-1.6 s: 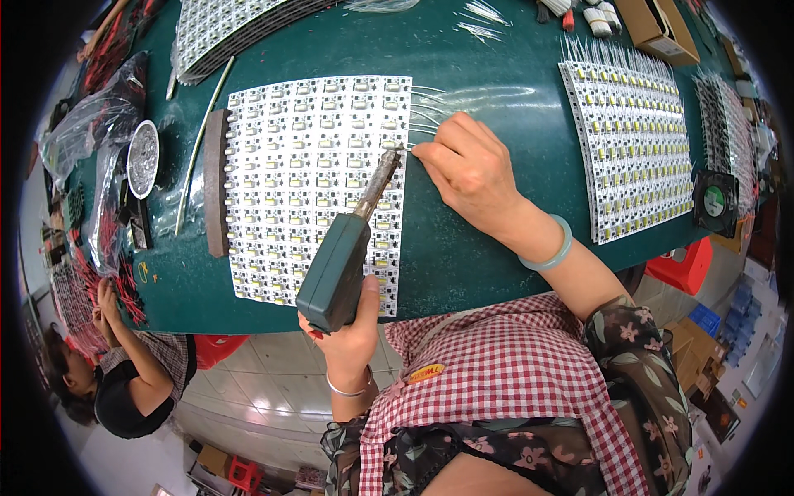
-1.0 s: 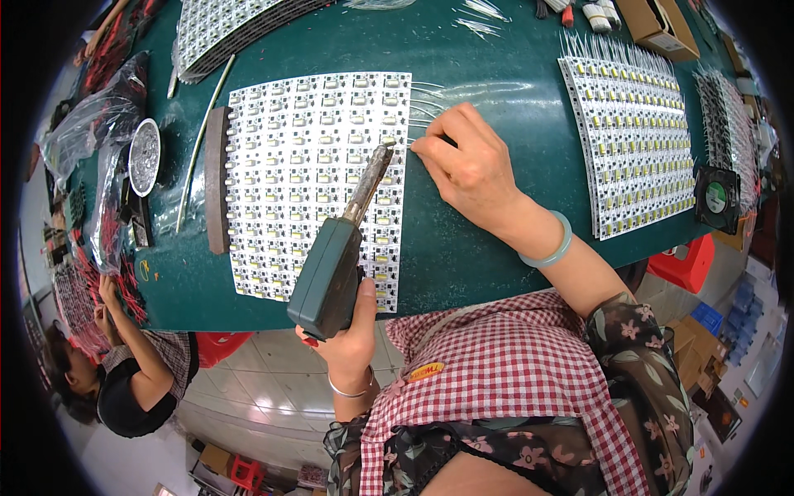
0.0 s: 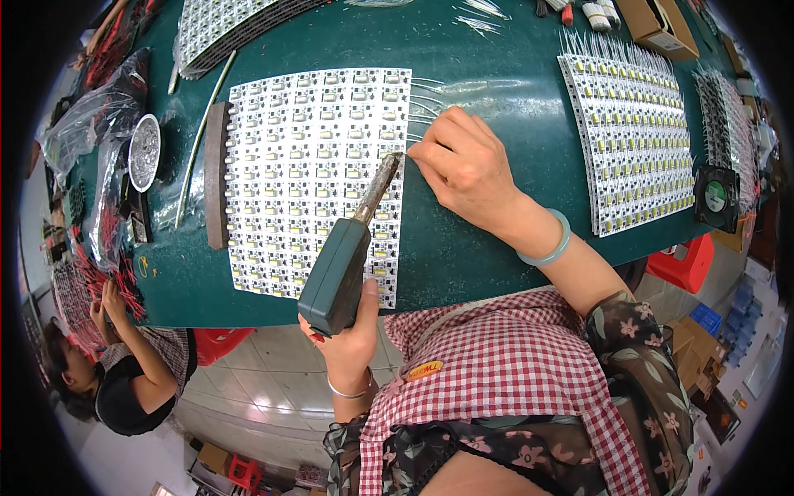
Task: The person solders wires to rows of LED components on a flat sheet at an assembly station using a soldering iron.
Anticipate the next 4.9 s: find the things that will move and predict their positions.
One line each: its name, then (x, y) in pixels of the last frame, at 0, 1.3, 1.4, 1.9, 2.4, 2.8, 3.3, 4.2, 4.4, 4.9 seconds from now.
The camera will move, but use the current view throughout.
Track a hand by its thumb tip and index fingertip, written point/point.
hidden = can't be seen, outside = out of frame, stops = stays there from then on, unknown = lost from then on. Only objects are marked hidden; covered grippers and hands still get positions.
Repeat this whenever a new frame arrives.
green soldering gun: (341, 263) (323, 268) (325, 266) (338, 261) (284, 269) (103, 255) (144, 268) (259, 280) (274, 270) (284, 284)
small bunch of short white wires: (484, 7) (484, 7) (484, 7) (484, 7) (484, 7) (484, 7) (479, 6) outside (502, 51) (462, 102)
left hand: (369, 284)/(348, 270) (363, 287)/(337, 263) (363, 286)/(337, 262) (359, 284)/(344, 264) (328, 283)/(295, 259) (137, 243)/(131, 241) (178, 262)/(172, 255) (301, 289)/(289, 271) (316, 293)/(307, 275) (333, 309)/(303, 276)

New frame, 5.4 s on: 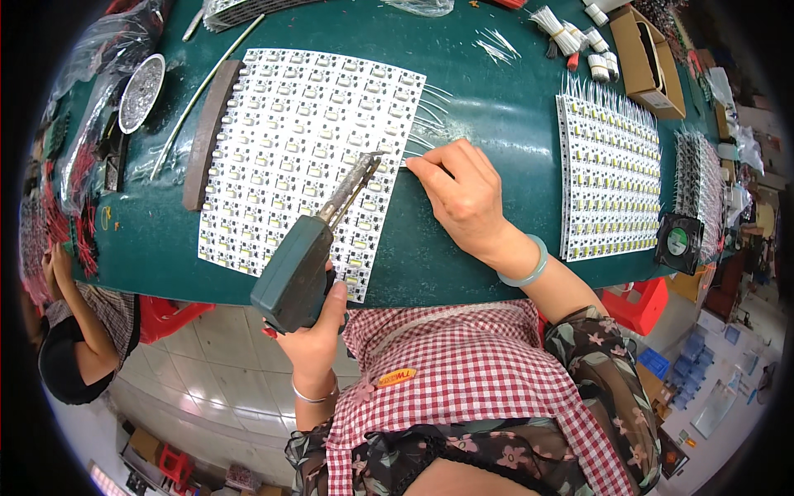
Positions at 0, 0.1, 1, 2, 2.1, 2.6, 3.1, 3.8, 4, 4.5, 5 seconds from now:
green soldering gun: (301, 258) (307, 259) (325, 258) (320, 264) (322, 263) (315, 266) (319, 263) (329, 257) (326, 260) (318, 270) (325, 272)
left hand: (339, 288)/(314, 259) (345, 287)/(319, 260) (353, 283)/(337, 270) (349, 287)/(333, 272) (350, 287)/(334, 271) (347, 287)/(329, 273) (350, 286)/(333, 272) (356, 283)/(342, 272) (354, 283)/(339, 272) (348, 290)/(332, 276) (351, 294)/(335, 281)
right hand: (427, 176)/(418, 165) (428, 177)/(420, 165) (423, 179)/(417, 166) (423, 175)/(417, 166) (423, 176)/(417, 167) (440, 183)/(433, 173) (428, 179)/(420, 166) (426, 176)/(416, 161) (425, 175)/(418, 161) (424, 176)/(417, 162) (421, 186)/(413, 174)

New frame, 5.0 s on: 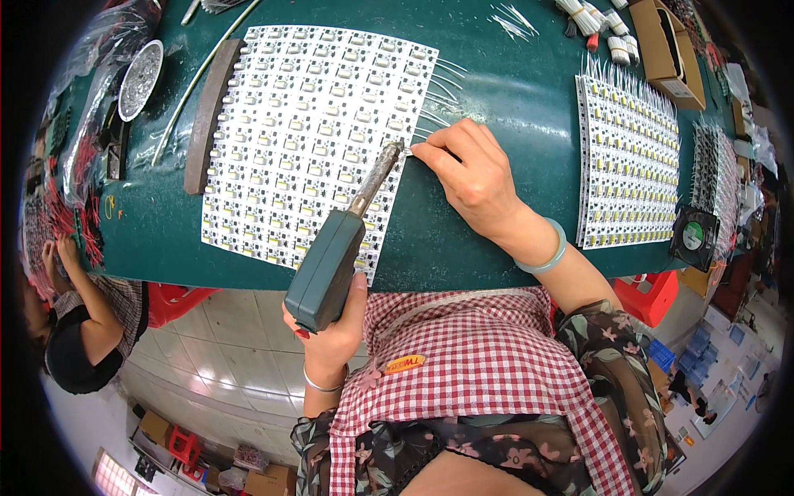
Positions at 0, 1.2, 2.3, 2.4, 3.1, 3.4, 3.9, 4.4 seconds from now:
green soldering gun: (331, 254) (322, 265) (321, 268) (324, 268) (328, 273) (335, 272) (323, 281) (327, 282)
small bunch of short white wires: (411, 151) (410, 157) (410, 156) (410, 156) (405, 167) stops
left hand: (359, 277)/(342, 264) (355, 285)/(336, 269) (349, 288)/(334, 275) (356, 288)/(337, 273) (358, 292)/(340, 280) (360, 292)/(343, 278) (346, 301)/(329, 278) (359, 300)/(341, 288)
right hand: (433, 165)/(425, 152) (431, 171)/(423, 156) (431, 170)/(423, 157) (431, 170)/(423, 157) (427, 184)/(419, 170) stops

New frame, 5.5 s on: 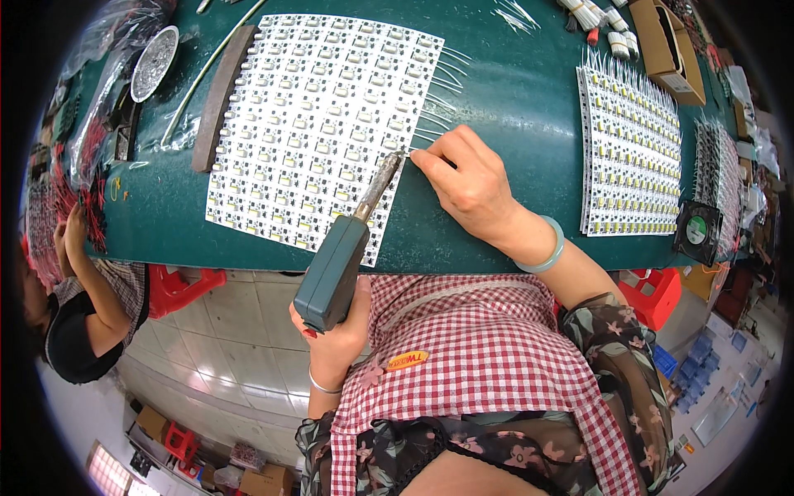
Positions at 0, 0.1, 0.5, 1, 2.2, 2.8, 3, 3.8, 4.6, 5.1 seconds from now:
green soldering gun: (339, 258) (337, 259) (328, 266) (331, 270) (339, 273) (331, 279) (330, 281) (328, 282) (333, 293) (336, 290)
small bunch of short white wires: (411, 155) (411, 155) (411, 154) (406, 166) (406, 168) (406, 168) (408, 172) (408, 171) (404, 183) (403, 183)
left hand: (364, 281)/(350, 270) (363, 282)/(349, 271) (355, 287)/(338, 266) (363, 288)/(347, 275) (364, 293)/(352, 282) (358, 299)/(338, 276) (360, 300)/(340, 279) (360, 299)/(344, 286) (363, 307)/(347, 296) (365, 308)/(352, 297)
right hand: (432, 164)/(420, 156) (432, 164)/(420, 156) (432, 167)/(423, 158) (429, 179)/(423, 170) (427, 178)/(423, 173) (427, 178)/(424, 172) (428, 182)/(424, 173) (427, 183)/(425, 176) (421, 191)/(420, 188) (421, 190)/(421, 189)

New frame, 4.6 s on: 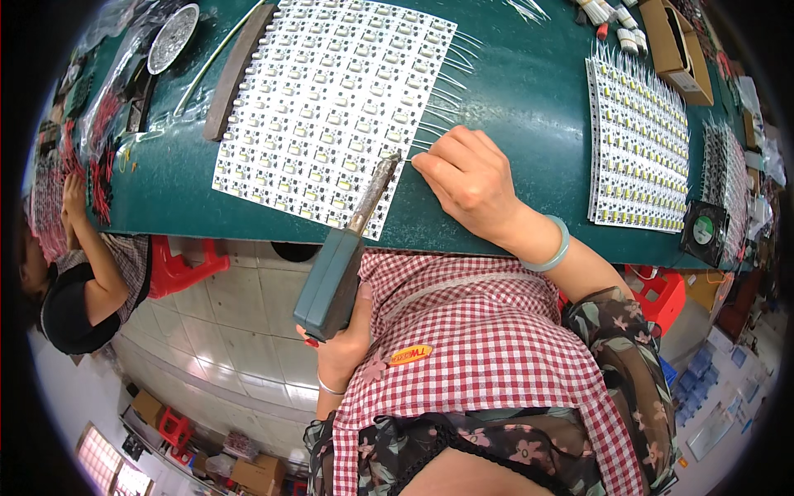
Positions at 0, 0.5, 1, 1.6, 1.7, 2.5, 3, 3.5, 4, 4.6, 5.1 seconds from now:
green soldering gun: (334, 269) (338, 268) (329, 273) (323, 251) (322, 252) (335, 247) (347, 255) (329, 251) (323, 249) (289, 267) (312, 278)
small bunch of short white wires: (527, 9) (527, 9) (527, 9) (524, 9) (521, 7) (511, 12) (520, 40) (505, 10) (494, 34) (457, 97) (415, 162)
left hand: (364, 285)/(349, 273) (366, 287)/(353, 276) (358, 290)/(342, 270) (346, 269)/(328, 251) (346, 268)/(327, 250) (368, 270)/(345, 258) (378, 275)/(356, 263) (358, 270)/(360, 281) (353, 269)/(352, 281) (321, 284)/(308, 256) (354, 303)/(316, 268)
right hand: (429, 169)/(427, 165) (428, 168)/(429, 166) (429, 165)/(431, 165) (523, 16)/(537, 3) (521, 15)/(535, 3) (516, 16)/(520, 14) (530, 39)/(522, 34) (510, 41)/(505, 39) (511, 64)/(503, 53) (473, 118)/(469, 115) (441, 168)/(428, 156)

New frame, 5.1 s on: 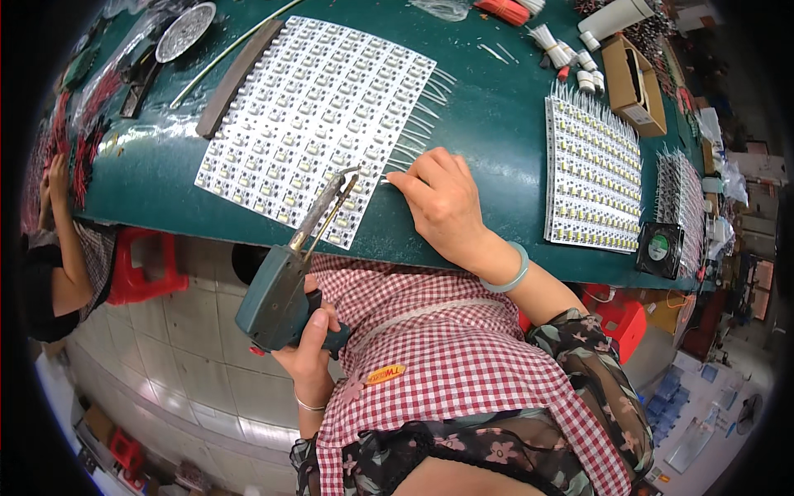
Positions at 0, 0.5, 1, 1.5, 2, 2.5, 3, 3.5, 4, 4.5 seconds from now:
green soldering gun: (280, 283) (304, 286) (317, 281) (318, 278) (306, 292) (302, 300) (305, 299) (314, 293) (307, 301) (309, 302)
small bunch of short white wires: (387, 180) (382, 183) (382, 184) (381, 184) (381, 184) (380, 198) (375, 197) stops
left hand: (319, 311)/(285, 273) (337, 304)/(310, 286) (343, 302)/(323, 290) (343, 299)/(330, 290) (330, 309)/(313, 287) (326, 315)/(307, 294) (335, 313)/(317, 301) (334, 311)/(321, 297) (332, 317)/(316, 305) (333, 317)/(318, 305)
right hand: (409, 189)/(398, 178) (402, 198)/(391, 185) (402, 197)/(391, 186) (401, 199)/(390, 184) (404, 198)/(391, 183) (405, 209)/(395, 197) (398, 205)/(387, 195) (396, 205)/(386, 196) (395, 207)/(386, 196) (395, 212)/(385, 199)

